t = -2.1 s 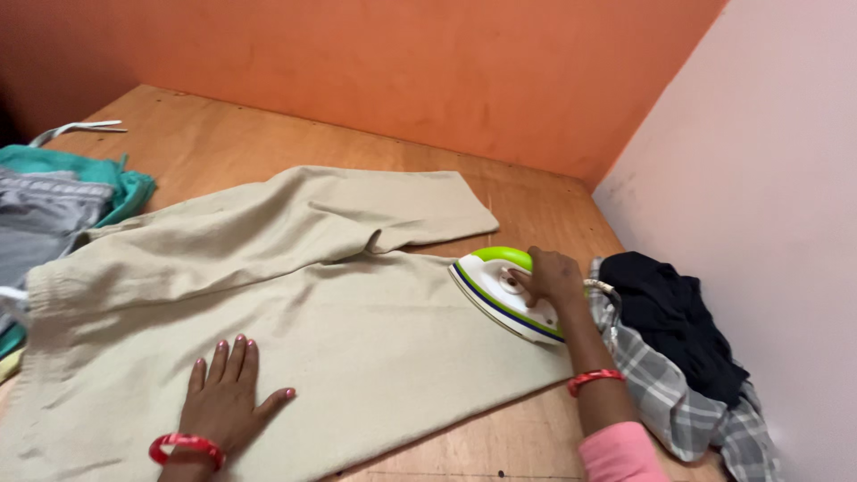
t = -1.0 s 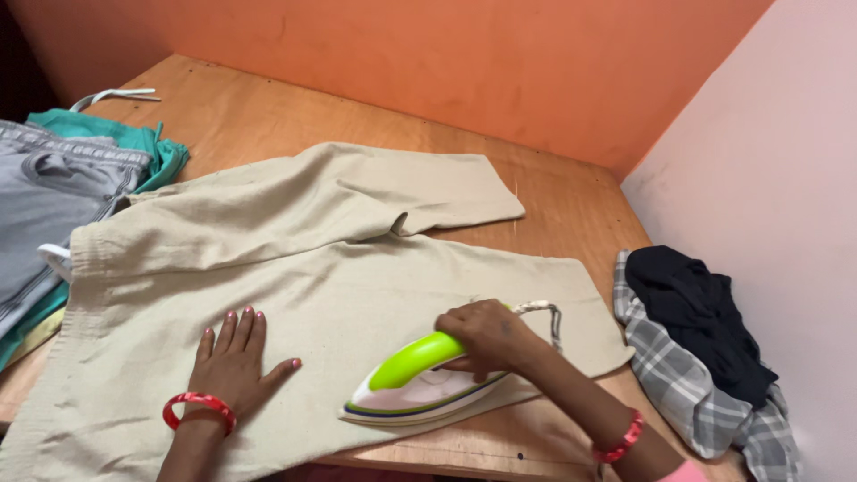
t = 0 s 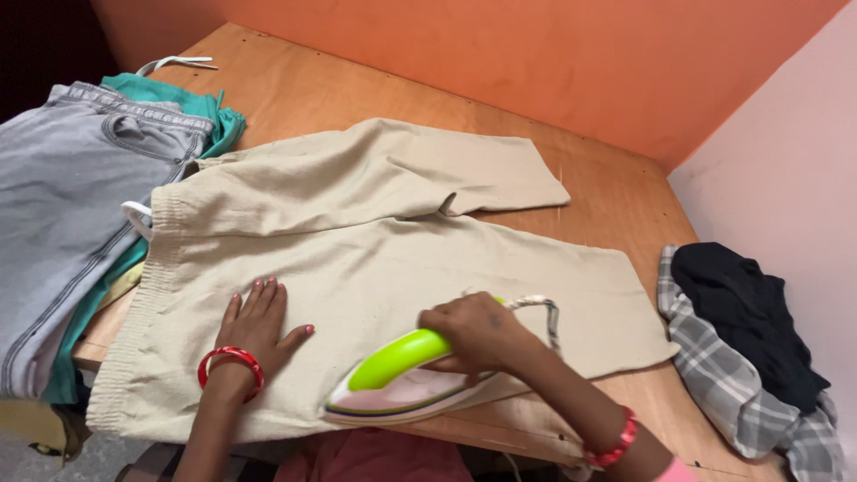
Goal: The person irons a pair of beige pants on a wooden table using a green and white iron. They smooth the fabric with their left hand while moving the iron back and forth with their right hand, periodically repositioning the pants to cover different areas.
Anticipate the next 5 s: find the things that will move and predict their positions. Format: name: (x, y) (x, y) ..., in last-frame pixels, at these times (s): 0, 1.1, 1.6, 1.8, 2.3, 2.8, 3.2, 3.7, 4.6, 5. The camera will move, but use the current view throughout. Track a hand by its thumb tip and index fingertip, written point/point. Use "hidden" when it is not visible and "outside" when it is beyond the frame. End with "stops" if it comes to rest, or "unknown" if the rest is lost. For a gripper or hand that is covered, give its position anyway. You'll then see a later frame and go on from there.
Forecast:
green and white iron: (412, 378) (462, 336) (469, 276) (484, 335) (506, 269) (535, 338) (551, 278) (564, 333) (632, 328) (630, 309)
left hand: (308, 329)/(277, 284) (309, 328)/(278, 285) (300, 320)/(271, 281) (352, 349)/(323, 301) (404, 369)/(376, 315) (402, 374)/(373, 320) (399, 369)/(372, 320) (395, 370)/(367, 320) (394, 373)/(368, 325) (394, 375)/(367, 327)
right hand: (427, 367)/(433, 337) (486, 345)/(480, 301) (464, 264)/(483, 246) (489, 331)/(506, 300) (504, 252)/(525, 238) (545, 332)/(559, 310) (550, 259)/(573, 241) (571, 330)/(589, 299) (638, 329)/(672, 306) (635, 302)/(663, 287)

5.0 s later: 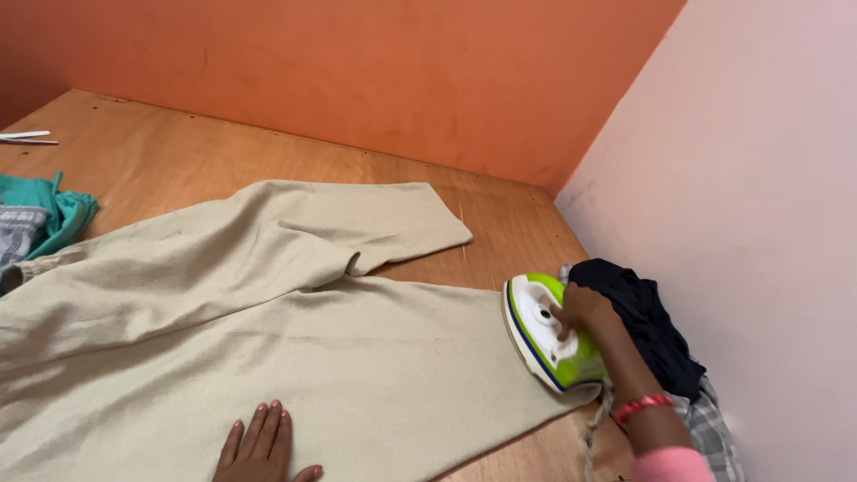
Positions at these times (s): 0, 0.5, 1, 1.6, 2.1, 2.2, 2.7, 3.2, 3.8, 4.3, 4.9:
green and white iron: (550, 329) (520, 352) (439, 314) (369, 401) (312, 339) (303, 382) (233, 340) (295, 418) (363, 390) (463, 327) (486, 374)
left hand: (316, 464)/(279, 413) (310, 457)/(275, 406) (309, 452)/(277, 403) (272, 465)/(215, 421) (278, 461)/(195, 407) (278, 468)/(180, 420) (278, 468)/(179, 422) (207, 407)/(154, 373) (202, 415)/(147, 376) (204, 418)/(153, 380) (192, 424)/(135, 386)
right hand: (553, 323)/(575, 303) (526, 336)/(529, 305) (439, 294)/(452, 277) (385, 380)/(394, 350) (319, 328)/(333, 294) (323, 365)/(334, 329) (236, 318)/(268, 292) (311, 396)/(326, 358) (378, 382)/(390, 342) (461, 308)/(480, 288) (487, 367)/(510, 342)

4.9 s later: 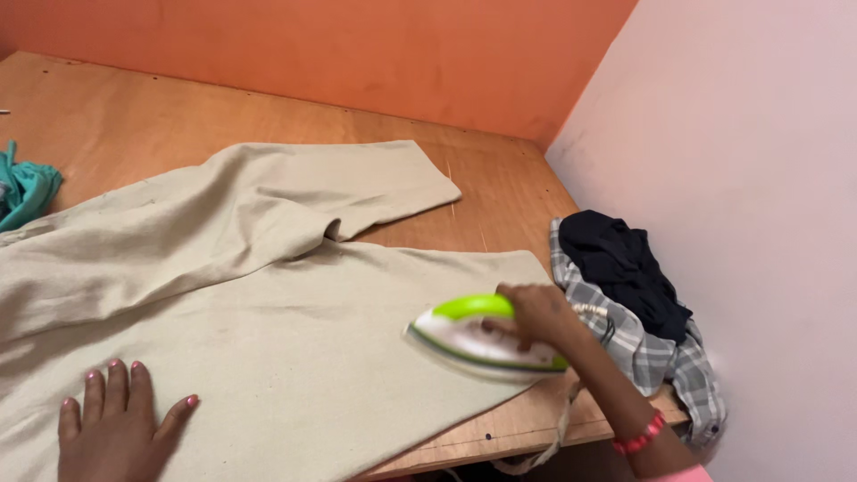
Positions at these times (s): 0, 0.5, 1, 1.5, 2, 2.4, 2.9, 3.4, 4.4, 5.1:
green and white iron: (485, 336) (506, 315) (563, 323) (607, 333) (618, 326) (600, 328) stops
beige pants: (241, 305) (241, 305) (241, 305) (276, 292) (272, 300) (253, 325) (252, 345) (266, 329) (318, 367) (292, 302)
left hand: (190, 399)/(128, 365) (184, 394)/(126, 359) (166, 387)/(111, 348) (156, 382)/(109, 348) (147, 382)/(111, 340) (158, 405)/(106, 353) (57, 340)/outside (68, 307)/(49, 308) (110, 457)/(54, 428) (1, 281)/(35, 262)
right hand: (485, 329)/(507, 305) (504, 298)/(524, 273) (549, 292)/(574, 289) (593, 301)/(621, 310) (607, 295)/(637, 302) (585, 301)/(622, 276) (541, 328)/(562, 283) (531, 364)/(541, 320) (637, 354)/(654, 340) (544, 192)/(577, 168)

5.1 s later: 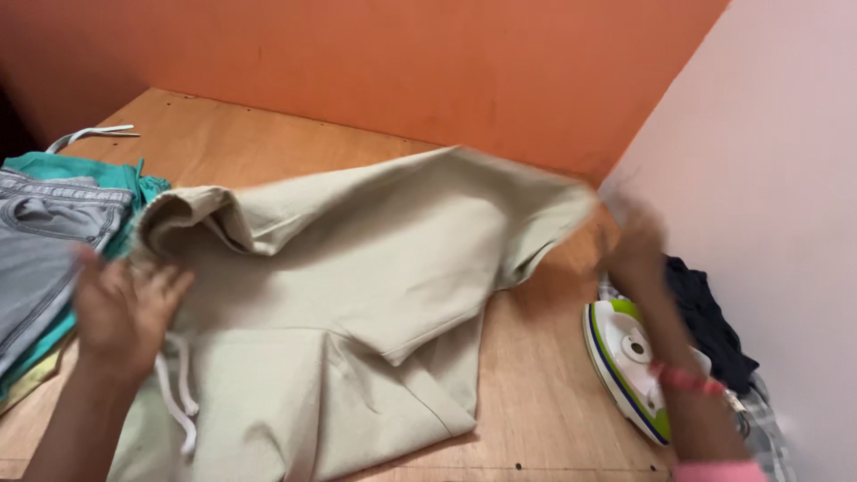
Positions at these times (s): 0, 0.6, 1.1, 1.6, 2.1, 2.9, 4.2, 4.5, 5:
green and white iron: (639, 364) (639, 364) (639, 364) (639, 364) (639, 364) (611, 342) (257, 286) (312, 279) (396, 257)
beige pants: (341, 315) (327, 334) (333, 336) (331, 352) (336, 352) (328, 339) stops
left hand: (111, 275)/(137, 262) (280, 369)/(260, 322) (319, 388)/(305, 328) (302, 388)/(291, 333) (341, 356)/(308, 307) (267, 379)/(202, 335) (229, 374)/(168, 342) (240, 334)/(192, 316) (300, 291)/(261, 263)
right hand: (595, 226)/(630, 204) (534, 376)/(527, 356) (519, 332)/(517, 307) (535, 350)/(543, 311) (520, 333)/(527, 295) (625, 329)/(636, 292) (245, 268)/(266, 251) (307, 256)/(328, 246) (391, 234)/(412, 225)

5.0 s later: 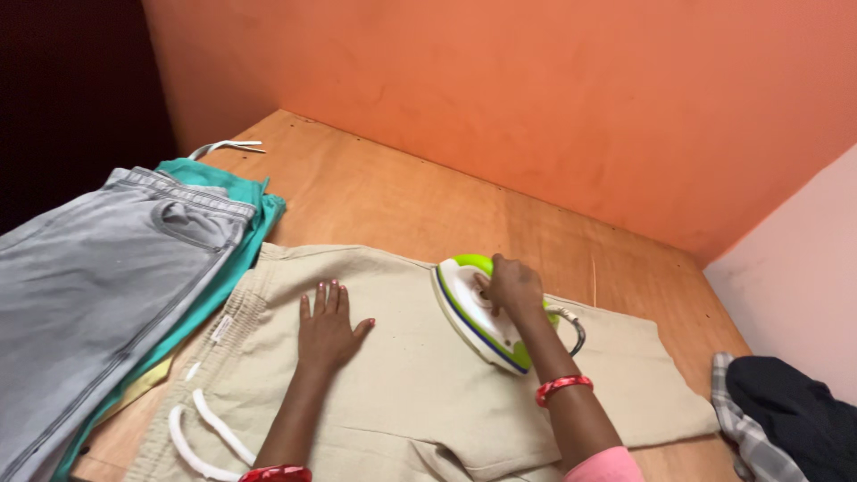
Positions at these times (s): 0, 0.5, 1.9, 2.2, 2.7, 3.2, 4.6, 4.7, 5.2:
green and white iron: (485, 311) (558, 335) (587, 379) (537, 359) (642, 358) (663, 379) (632, 366) (635, 349) (613, 375)
left hand: (372, 320)/(339, 284) (370, 319)/(339, 283) (401, 328)/(376, 295) (442, 353)/(432, 320) (445, 354)/(432, 319) (443, 351)/(430, 316) stops
right hand: (474, 279)/(497, 272) (548, 317)/(562, 291) (582, 365)/(589, 341) (532, 343)/(549, 325) (635, 332)/(663, 326) (662, 355)/(696, 350) (629, 343)/(645, 330) (628, 321)/(650, 313) (628, 343)/(634, 349)

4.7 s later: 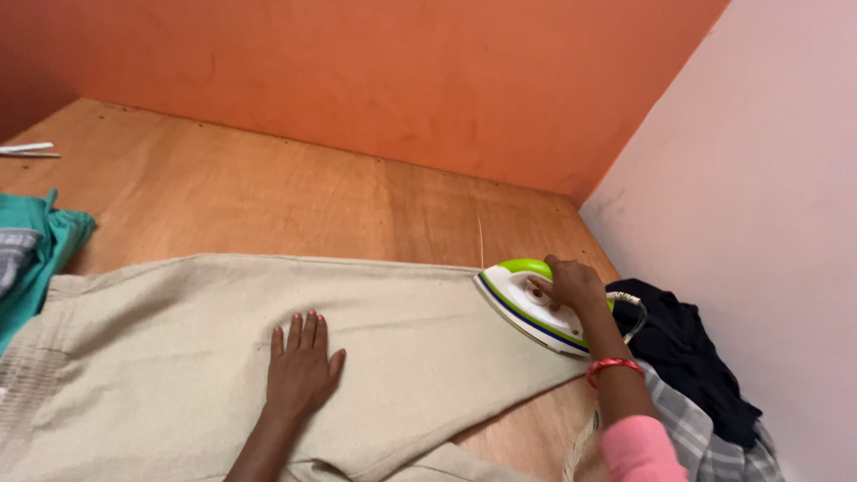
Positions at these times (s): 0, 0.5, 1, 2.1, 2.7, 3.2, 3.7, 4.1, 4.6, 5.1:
green and white iron: (538, 305) (521, 336) (496, 298) (465, 372) (396, 379) (372, 377) (314, 397) (421, 394) (208, 396) (290, 327)
left hand: (341, 353)/(318, 318) (343, 352)/(320, 318) (344, 351)/(320, 317) (341, 354)/(319, 320) (258, 465)/(216, 399) (272, 464)/(205, 395) (252, 461)/(163, 408) (213, 481)/(119, 429) outside (181, 443)/(104, 401)
right hand: (528, 280)/(547, 267) (530, 302)/(537, 306) (496, 260)/(507, 271) (474, 339)/(476, 334) (406, 342)/(412, 337) (379, 338)/(390, 332) (313, 355)/(334, 349) (425, 350)/(432, 347) (191, 351)/(224, 343) (269, 274)/(300, 287)

